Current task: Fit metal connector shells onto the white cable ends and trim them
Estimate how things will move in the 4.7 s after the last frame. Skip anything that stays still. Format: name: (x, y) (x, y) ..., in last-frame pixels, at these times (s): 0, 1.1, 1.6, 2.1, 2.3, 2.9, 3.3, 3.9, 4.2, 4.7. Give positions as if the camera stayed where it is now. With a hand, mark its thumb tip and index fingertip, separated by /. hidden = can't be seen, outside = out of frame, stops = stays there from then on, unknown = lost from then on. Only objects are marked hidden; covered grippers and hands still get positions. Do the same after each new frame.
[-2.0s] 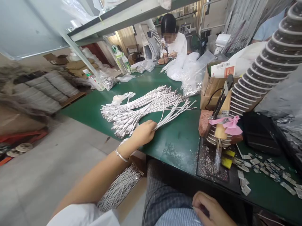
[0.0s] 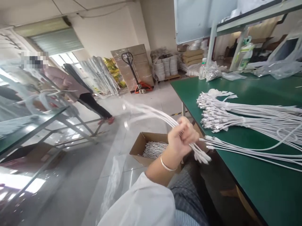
bunch of white USB cables: (169, 121) (212, 176) (198, 171) outside outside outside outside outside outside outside
left hand: (188, 121)/(186, 129) (212, 158)/(213, 163) (193, 128)/(196, 139) outside outside outside outside outside outside outside

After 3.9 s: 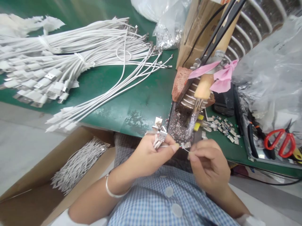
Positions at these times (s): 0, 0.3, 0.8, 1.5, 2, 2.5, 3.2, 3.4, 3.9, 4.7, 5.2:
bunch of white USB cables: (159, 142) (159, 142) (161, 140) (161, 140) (161, 141) (162, 140) (162, 142) (162, 142) (164, 146) (164, 146) (162, 150)
left hand: (180, 147)/(172, 153) (180, 147)/(174, 152) (180, 145)/(174, 153) (179, 146)/(173, 153) (179, 147)/(173, 154) (178, 145)/(170, 155) (175, 148)/(165, 157) (175, 148)/(165, 158) (176, 150)/(168, 159) (176, 150)/(165, 159) (176, 153)/(163, 163)
right hand: (191, 155)/(192, 158) (194, 154)/(196, 158) (194, 153)/(196, 158) (193, 152)/(195, 156) (191, 150)/(193, 154) (192, 152)/(193, 156) (190, 156)/(191, 158) (191, 156)/(192, 158) (189, 151)/(191, 156) (189, 152)/(191, 156) (189, 160)/(190, 164)

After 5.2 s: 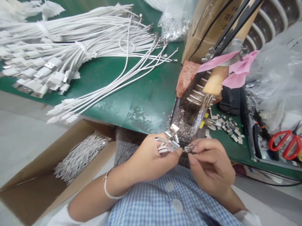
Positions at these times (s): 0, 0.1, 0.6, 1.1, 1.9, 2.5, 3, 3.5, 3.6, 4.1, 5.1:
bunch of white USB cables: (165, 147) (164, 149) (169, 169) (161, 165) (172, 178) (165, 172) (166, 171) (165, 169) (166, 170) (173, 180) (170, 162)
left hand: (179, 150)/(166, 159) (180, 153)/(166, 162) (173, 171)/(170, 178) (179, 165)/(176, 168) (178, 182)/(173, 186) (179, 167)/(179, 175) (181, 166)/(180, 173) (177, 166)/(179, 172) (176, 169)/(179, 174) (175, 183)/(176, 186) (174, 163)/(175, 164)
right hand: (192, 158)/(194, 162) (193, 162)/(195, 167) (204, 174)/(201, 166) (194, 164)/(193, 163) (187, 175)/(182, 167) (193, 161)/(194, 163) (192, 160)/(193, 162) (193, 161)/(194, 164) (196, 160)/(197, 164) (192, 179)/(183, 176) (186, 172)/(184, 174)

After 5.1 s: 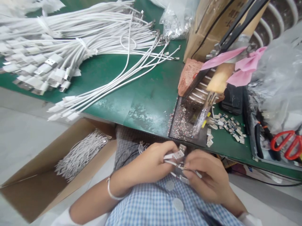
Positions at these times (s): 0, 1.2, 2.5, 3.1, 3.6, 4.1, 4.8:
bunch of white USB cables: (171, 161) (165, 157) (167, 156) (172, 168) (173, 172) (172, 173) (169, 164)
left hand: (175, 162)/(176, 163) (179, 156)/(171, 166) (181, 158)/(176, 167) (173, 171)/(174, 173) (179, 175)/(169, 180) (180, 171)/(182, 177) (176, 159)/(182, 162)
right hand: (187, 171)/(185, 173) (204, 157)/(197, 157) (203, 157)/(203, 158) (187, 178)/(183, 173) (192, 161)/(192, 163) (193, 156)/(194, 160) (193, 157)/(193, 161)

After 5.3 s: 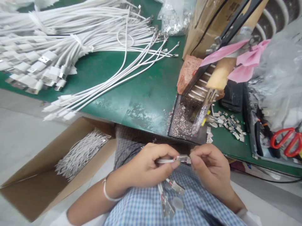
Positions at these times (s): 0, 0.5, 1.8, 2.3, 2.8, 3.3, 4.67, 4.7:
bunch of white USB cables: (164, 163) (164, 162) (165, 145) (165, 145) (164, 146) (163, 151) (158, 155) (158, 155)
left hand: (177, 164)/(178, 166) (176, 160)/(178, 165) (178, 142)/(178, 147) (177, 144)/(178, 149) (175, 145)/(178, 150) (177, 149)/(176, 154) (153, 147)/(151, 160) (153, 147)/(151, 161)
right hand: (191, 157)/(191, 160) (193, 155)/(192, 158) (197, 149)/(200, 152) (195, 148)/(197, 151) (195, 150)/(197, 154) (194, 159)/(196, 162) unknown

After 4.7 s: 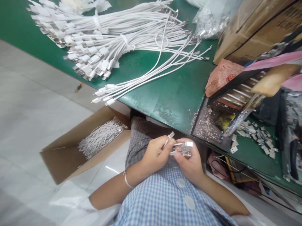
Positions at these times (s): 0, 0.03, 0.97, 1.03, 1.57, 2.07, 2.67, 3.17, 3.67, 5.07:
bunch of white USB cables: (178, 149) (178, 149) (173, 152) (171, 152) (141, 159) (50, 149) (91, 137) hidden hidden hidden
single white USB cable: (166, 143) (167, 143) (143, 137) (151, 144) (105, 161) (39, 155) (66, 147) (134, 139) (155, 142) (186, 154)
left hand: (176, 140)/(171, 153) (176, 140)/(171, 153) (160, 139)/(159, 138) (168, 152)/(167, 146) (120, 160)/(123, 160) (56, 150)/(56, 152) (88, 137)/(81, 144) (144, 123)/(147, 134) (153, 123)/(165, 131) (204, 164)/(208, 168)

